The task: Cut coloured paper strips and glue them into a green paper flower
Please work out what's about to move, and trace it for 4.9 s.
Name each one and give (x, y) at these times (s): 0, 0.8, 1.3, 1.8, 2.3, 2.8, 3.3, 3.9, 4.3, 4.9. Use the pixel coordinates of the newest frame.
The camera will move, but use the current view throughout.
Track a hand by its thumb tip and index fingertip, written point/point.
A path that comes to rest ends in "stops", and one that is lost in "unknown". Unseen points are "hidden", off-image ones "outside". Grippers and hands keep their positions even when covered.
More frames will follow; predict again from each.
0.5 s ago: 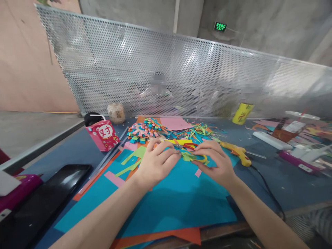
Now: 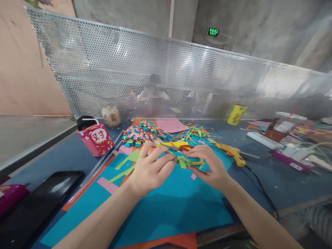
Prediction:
green and blue paper flower: (182, 161) (182, 161) (181, 160) (173, 150) (182, 159) (183, 166) (181, 168) (179, 156) (173, 177) (173, 177)
left hand: (173, 161)/(177, 164) (172, 160)/(176, 163) (172, 160)/(174, 163) (171, 154)/(165, 153) (181, 163)/(172, 159) (180, 170)/(175, 167) (176, 170)/(174, 169) (177, 162)/(171, 158) (176, 163)/(176, 150) (172, 157)/(175, 150)
right hand: (188, 167)/(188, 158) (190, 164)/(187, 159) (189, 166)/(188, 159) (191, 159)/(189, 158) (198, 154)/(196, 154) (189, 159)/(185, 154) (187, 161)/(184, 158) (193, 153)/(190, 153) (189, 157)/(184, 157) (186, 166)/(176, 159)

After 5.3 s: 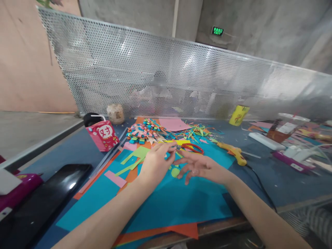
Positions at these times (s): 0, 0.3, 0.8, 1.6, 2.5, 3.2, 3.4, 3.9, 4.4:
left hand: (173, 151)/(177, 147) (172, 150)/(176, 141) (174, 149)/(174, 139) (172, 152)/(172, 135) (174, 148)/(169, 130) (172, 150)/(170, 126) (171, 145)/(162, 122) (174, 150)/(170, 128) (175, 148)/(167, 129)
right hand: (195, 174)/(178, 151) (196, 174)/(177, 152) (198, 173)/(179, 149) (194, 184)/(177, 153) (195, 179)/(180, 149) (198, 178)/(180, 149) (199, 177)/(181, 147) (196, 185)/(180, 150) (201, 172)/(186, 144)

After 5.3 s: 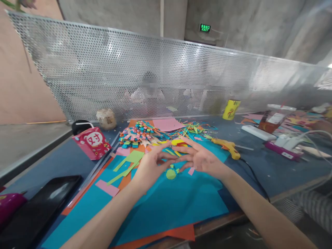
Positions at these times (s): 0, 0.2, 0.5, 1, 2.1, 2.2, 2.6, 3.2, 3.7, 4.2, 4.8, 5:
left hand: (173, 160)/(171, 142) (171, 157)/(169, 142) (173, 158)/(176, 151) (181, 172)/(191, 159) (179, 160)/(172, 143) (177, 158)/(170, 142) (177, 165)/(181, 147) (170, 152)/(158, 131) (177, 160)/(170, 136) (177, 163)/(173, 138) (177, 164)/(172, 136) (180, 162)/(171, 140)
right hand: (193, 166)/(182, 137) (194, 164)/(182, 136) (194, 157)/(180, 138) (196, 158)/(179, 137) (182, 160)/(175, 141) (183, 159)/(176, 141) (189, 155)/(178, 140) (183, 156)/(176, 145) (180, 163)/(174, 165) (179, 161)/(175, 164) (187, 151)/(185, 150) (187, 152)/(187, 149)

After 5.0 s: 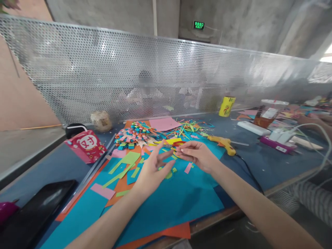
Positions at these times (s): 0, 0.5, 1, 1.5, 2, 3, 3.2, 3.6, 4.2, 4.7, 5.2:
green and blue paper flower: (169, 174) (169, 174) (169, 174) (169, 174) (169, 174) (169, 174) (169, 174) (178, 175) (177, 173) (171, 163) (164, 163)
left hand: (175, 162)/(166, 140) (179, 164)/(169, 148) (170, 158)/(159, 136) (179, 168)/(159, 139) (151, 139)/(144, 125) (173, 160)/(177, 147) (176, 167)/(172, 149) (177, 173)/(173, 153) (177, 175)/(173, 152) (172, 161)/(167, 146) (168, 158)/(163, 144)
right hand: (182, 151)/(182, 148) (178, 164)/(176, 162) (187, 160)/(184, 166) (198, 186)/(192, 190) (203, 143)/(200, 149) (192, 161)/(183, 155) (197, 148)/(191, 148) (191, 164)/(191, 166) (180, 177)/(183, 172) (184, 157)/(185, 154) (173, 160)/(178, 160)

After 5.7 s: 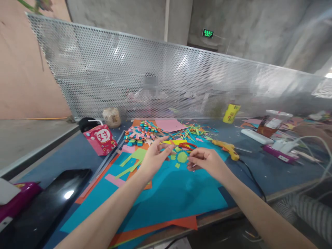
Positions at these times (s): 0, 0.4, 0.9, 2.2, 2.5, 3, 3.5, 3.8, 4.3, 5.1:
green and blue paper flower: (182, 157) (183, 158) (184, 158) (182, 164) (183, 161) (179, 163) (177, 161) (175, 160) (182, 162) (185, 161)
left hand: (175, 146)/(170, 138) (177, 150)/(173, 140) (178, 155)/(175, 139) (178, 166)/(181, 148) (177, 158)/(178, 143) (178, 159)/(185, 147) (180, 163)/(190, 155) (181, 161)/(182, 144) (180, 157)/(174, 151) (182, 165)/(181, 159)
right hand: (187, 158)/(190, 160) (188, 158)/(190, 160) (189, 158)/(191, 159) (189, 161)/(189, 163) (189, 160)/(190, 162) (183, 160)/(185, 161) (181, 161)/(179, 160) (183, 162)/(184, 163) (187, 158)/(188, 159) (188, 161)/(184, 156)

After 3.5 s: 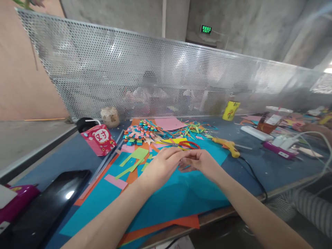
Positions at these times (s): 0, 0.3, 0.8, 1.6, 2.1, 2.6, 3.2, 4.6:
green and blue paper flower: (177, 160) (176, 159) (182, 160) (185, 160) (180, 153) (173, 145) stops
left hand: (180, 162)/(190, 153) (181, 160)/(183, 143) (180, 156)/(174, 149) (183, 164)/(182, 158) (177, 157)/(173, 156) (170, 150)/(166, 149) stops
right hand: (182, 160)/(179, 159) (183, 161)/(184, 161) (188, 156)/(188, 158) (188, 160)/(185, 155) (225, 138)/(224, 136) (258, 152)/(271, 157) (226, 167)/(222, 165) (236, 197)/(215, 187)

